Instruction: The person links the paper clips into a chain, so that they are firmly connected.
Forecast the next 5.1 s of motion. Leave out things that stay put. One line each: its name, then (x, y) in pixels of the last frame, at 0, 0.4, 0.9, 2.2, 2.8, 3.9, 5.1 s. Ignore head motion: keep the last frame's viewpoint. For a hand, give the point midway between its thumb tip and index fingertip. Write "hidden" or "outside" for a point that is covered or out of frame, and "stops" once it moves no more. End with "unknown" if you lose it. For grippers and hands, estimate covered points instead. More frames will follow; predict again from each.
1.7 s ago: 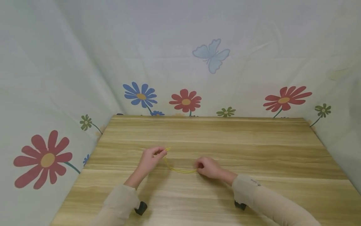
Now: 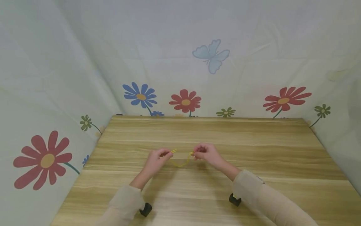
yellow paper clip chain: (181, 166) (181, 167) (184, 167) (190, 168) (191, 169) (192, 170) (193, 173)
left hand: (170, 152) (173, 153) (176, 154) (179, 155) (179, 156) (182, 158) (183, 160)

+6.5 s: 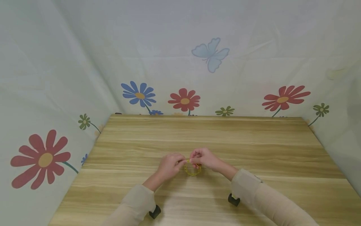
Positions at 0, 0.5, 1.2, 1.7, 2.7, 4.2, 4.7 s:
right hand: (187, 160) (188, 158) (189, 159) (190, 160) (200, 159) (192, 157) (192, 157)

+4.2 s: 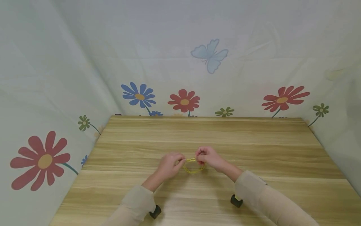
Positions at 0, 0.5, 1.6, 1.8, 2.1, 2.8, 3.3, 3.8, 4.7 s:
yellow paper clip chain: (193, 171) (194, 171) (195, 172) (195, 172) (195, 172) (195, 172) (195, 171) (195, 171) (199, 181)
left hand: (182, 159) (183, 159) (183, 159) (183, 159) (183, 159) (184, 159) (183, 159) (182, 158) (186, 169)
right hand: (192, 158) (192, 158) (193, 158) (193, 158) (192, 157) (191, 158) (191, 159) (193, 159) (197, 168)

